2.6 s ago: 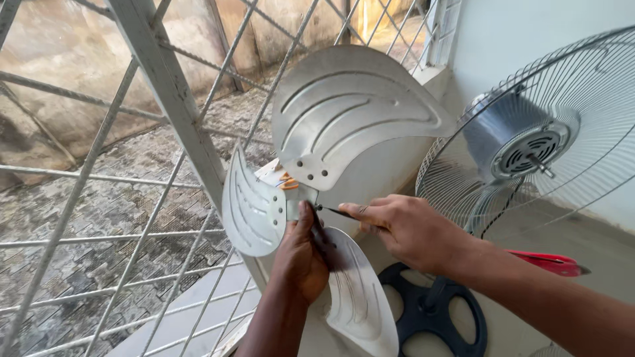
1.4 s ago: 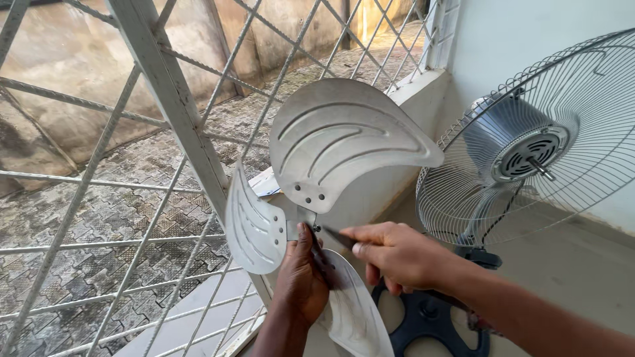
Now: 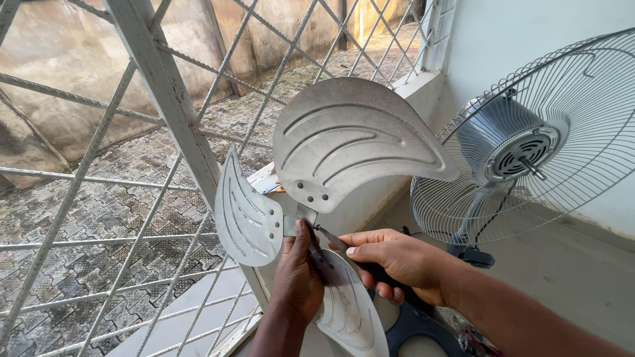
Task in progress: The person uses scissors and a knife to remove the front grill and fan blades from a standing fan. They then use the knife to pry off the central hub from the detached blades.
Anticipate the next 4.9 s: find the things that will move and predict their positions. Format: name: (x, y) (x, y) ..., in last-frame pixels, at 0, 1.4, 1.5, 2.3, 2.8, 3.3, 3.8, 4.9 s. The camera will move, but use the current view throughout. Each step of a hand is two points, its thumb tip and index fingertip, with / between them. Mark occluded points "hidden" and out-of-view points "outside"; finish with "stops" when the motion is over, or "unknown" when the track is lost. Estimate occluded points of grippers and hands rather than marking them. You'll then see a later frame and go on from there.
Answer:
three-bladed metal fan propeller: (303, 214) (306, 212) (303, 216) (297, 214) (304, 213) (308, 202) (298, 205) (310, 212)
red-handled knife: (397, 285) (412, 309) (412, 305) (406, 294) (409, 303) (468, 257) (447, 228) (393, 307)
left hand: (296, 223)/(309, 234) (298, 222)/(313, 228) (295, 224)/(308, 227) (286, 220)/(304, 222) (291, 218)/(304, 219) (299, 209)/(312, 218) (289, 211)/(309, 219) (283, 206)/(319, 224)
right hand: (355, 252)/(334, 246) (348, 257)/(326, 245) (349, 258)/(328, 247) (347, 249)/(327, 248) (345, 251)/(331, 243) (365, 240)/(334, 217) (351, 230)/(316, 212) (317, 227)/(322, 235)

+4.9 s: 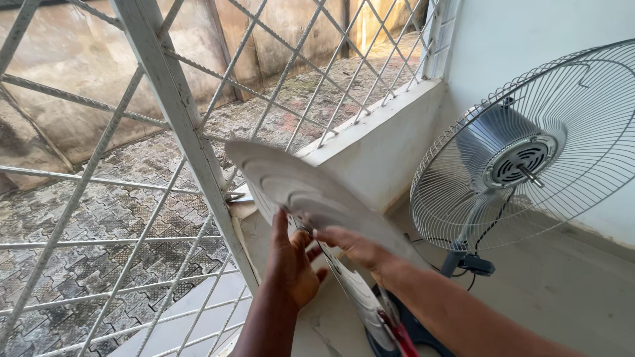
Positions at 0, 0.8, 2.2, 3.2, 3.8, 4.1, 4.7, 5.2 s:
three-bladed metal fan propeller: (310, 218) (283, 231) (289, 239) (293, 232) (291, 234) (288, 225) stops
red-handled knife: (389, 312) hidden (377, 320) (364, 292) (338, 270) (334, 277) (337, 278) (334, 274)
left hand: (282, 211)/(318, 230) (263, 220)/(294, 208) (275, 237)/(289, 250) (289, 245)/(299, 258) (289, 243)/(300, 253) (286, 233)/(296, 239) stops
right hand: (316, 232)/(321, 240) (299, 254)/(297, 250) (348, 256)/(340, 277) (346, 233)/(345, 250) (340, 281)/(325, 259) (342, 291)/(323, 260) (344, 291)/(325, 261) (343, 293)/(326, 248)

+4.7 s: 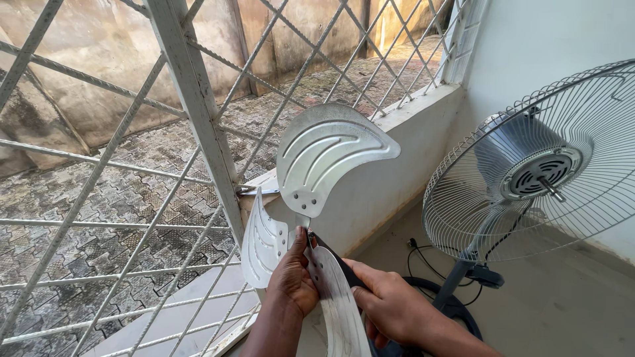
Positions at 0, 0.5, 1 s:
right hand: (356, 291)/(337, 259) (354, 292)/(339, 246) (359, 279)/(345, 239)

